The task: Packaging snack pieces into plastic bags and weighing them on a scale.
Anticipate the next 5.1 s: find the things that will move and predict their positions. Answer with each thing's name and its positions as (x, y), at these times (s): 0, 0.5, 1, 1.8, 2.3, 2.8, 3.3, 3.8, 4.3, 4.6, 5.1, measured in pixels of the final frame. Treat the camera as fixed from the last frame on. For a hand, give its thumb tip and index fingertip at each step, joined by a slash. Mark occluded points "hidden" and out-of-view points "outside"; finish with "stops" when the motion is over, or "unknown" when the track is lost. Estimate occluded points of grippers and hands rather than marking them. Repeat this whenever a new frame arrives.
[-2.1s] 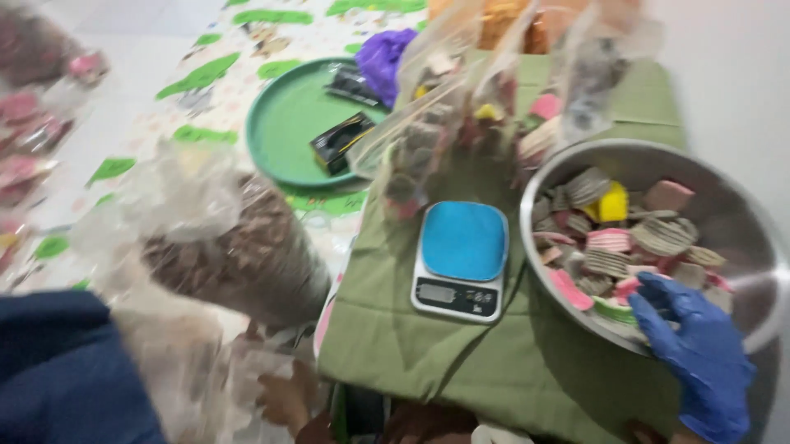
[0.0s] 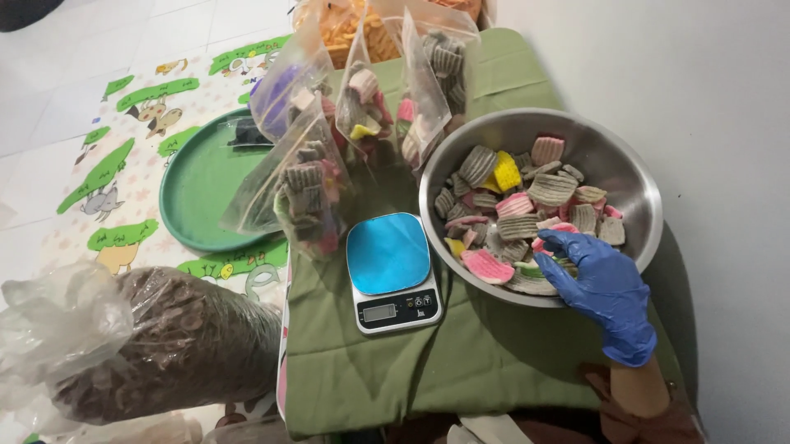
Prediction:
clear plastic zip bag: hidden hidden (355, 352) (212, 345) (215, 362) (355, 348) (364, 331) stops
right hand: (540, 258)/(545, 231) (537, 257)/(540, 236) (442, 350)/(442, 325) (422, 366)/(412, 350) (409, 373)/(398, 358) (414, 387)/(405, 347) (435, 359)/(429, 323) (434, 366)/(424, 329) (431, 357)/(416, 335) (430, 353)/(412, 335) (428, 357)/(422, 335)

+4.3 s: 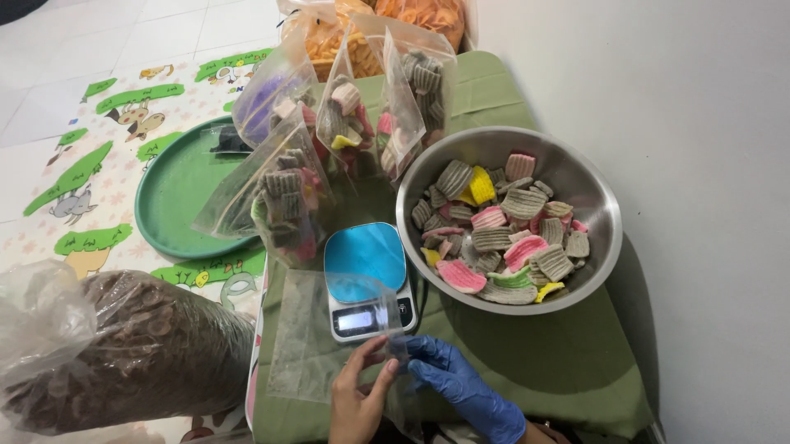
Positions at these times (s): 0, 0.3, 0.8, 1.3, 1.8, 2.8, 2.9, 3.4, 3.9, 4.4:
left hand: (394, 363)/(386, 338) (398, 365)/(387, 336) (412, 384)/(392, 344) (404, 377)/(398, 351) (409, 379)/(402, 353) (397, 376)/(393, 331) (396, 374)/(391, 329) (403, 366)/(392, 327) (409, 365)/(402, 327) (398, 374)/(393, 334)
right hand: (408, 364)/(394, 342) (407, 359)/(389, 342) (405, 364)/(399, 343) (407, 361)/(407, 338) (406, 362)/(406, 338) (408, 361)/(404, 336) (407, 362)/(403, 337) (406, 361)/(403, 338) (420, 364)/(414, 349) (409, 355)/(391, 340)

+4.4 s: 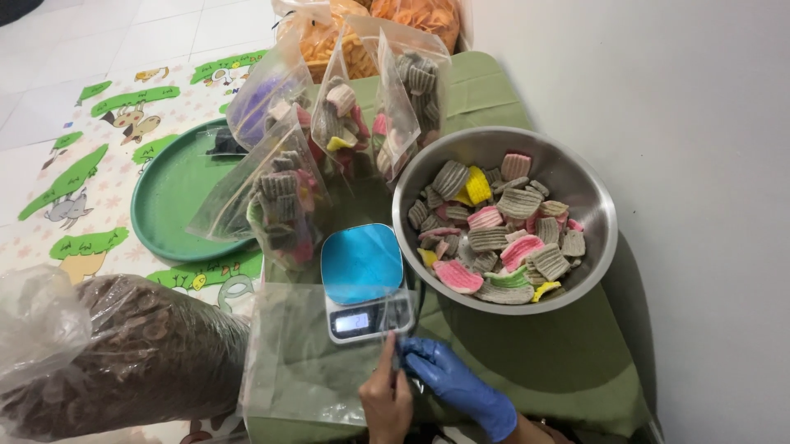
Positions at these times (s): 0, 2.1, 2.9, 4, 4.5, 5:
clear plastic zip bag: (327, 353) (393, 358) (353, 351) (367, 277) stops
left hand: (395, 375)/(390, 335) (489, 400)/(483, 414) (365, 408)/(318, 317) (348, 291)/(362, 246) (353, 285)/(365, 240) (354, 286)/(367, 239)
right hand: (406, 355)/(388, 341) (298, 348)/(293, 345) (412, 326)/(363, 315) (467, 280)/(444, 218) (465, 306)/(438, 253) (471, 304)/(447, 263)

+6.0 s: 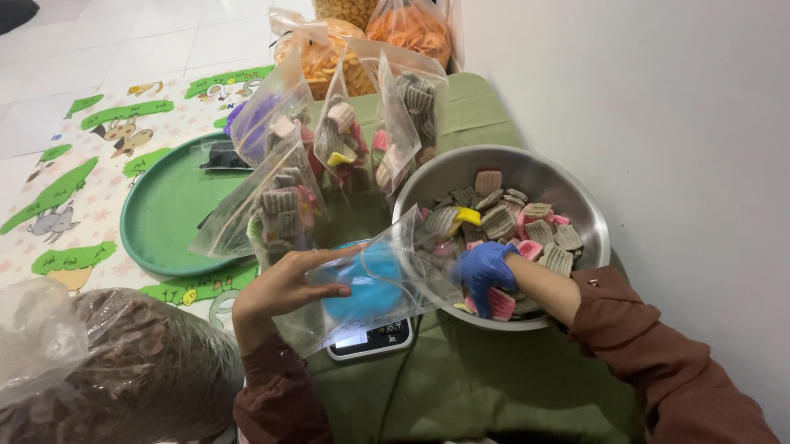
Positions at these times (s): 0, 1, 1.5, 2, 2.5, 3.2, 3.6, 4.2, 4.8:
clear plastic zip bag: (363, 284) (361, 283) (360, 274) (358, 272) (358, 269) (363, 271) (358, 269) (366, 268) (365, 271)
handful of pink and grey ridged snacks: (481, 290) (468, 276) (466, 202) (469, 161) (421, 220) (327, 304) stops
left hand: (353, 296)/(366, 250) (354, 293)/(367, 249) (351, 287)/(358, 240) (349, 283)/(353, 234) (351, 279)/(355, 230) (354, 283)/(358, 234) (353, 284)/(356, 233) (347, 286)/(351, 236) (348, 288)/(352, 239)
right hand: (480, 322)/(447, 289) (459, 292)/(442, 269) (443, 216)/(452, 185) (458, 140)/(466, 145) (417, 221)/(423, 194) (436, 205)/(426, 205) (451, 205)/(452, 197) (459, 233)/(456, 222) (464, 295)/(423, 241)

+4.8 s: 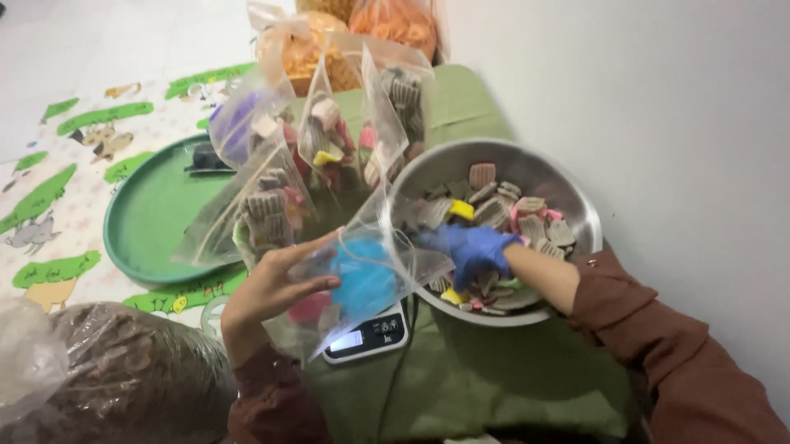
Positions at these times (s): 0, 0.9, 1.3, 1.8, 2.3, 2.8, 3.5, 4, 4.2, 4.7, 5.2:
handful of mostly grey ridged snacks: hidden hidden hidden (451, 262) (458, 257) (496, 142) (451, 192) (443, 203) (438, 209) (326, 300) (331, 299)
right hand: (457, 290)/(414, 237) (447, 300)/(414, 243) (436, 271)/(410, 244) (436, 263)/(418, 238) (444, 272)/(422, 240) (459, 158)/(470, 124) (420, 199)/(457, 143) (417, 211)/(442, 155) (416, 216)/(438, 162) (426, 212)/(416, 198) (451, 192)/(416, 174)

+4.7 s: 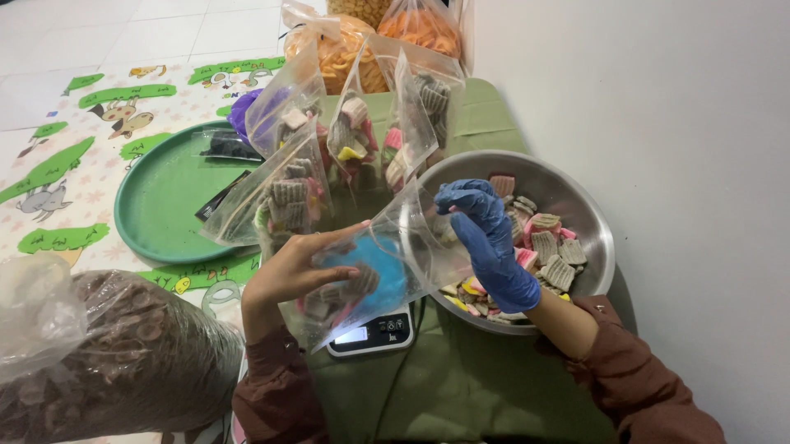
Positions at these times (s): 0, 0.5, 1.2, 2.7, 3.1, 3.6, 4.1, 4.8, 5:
right hand: (450, 213)/(441, 200) (478, 196)/(444, 176) (450, 274)/(441, 255) (433, 266)/(424, 252) (434, 266)/(426, 251) (449, 251)/(438, 243) (415, 250)/(430, 250) (441, 301)/(426, 258) (440, 304)/(424, 259)

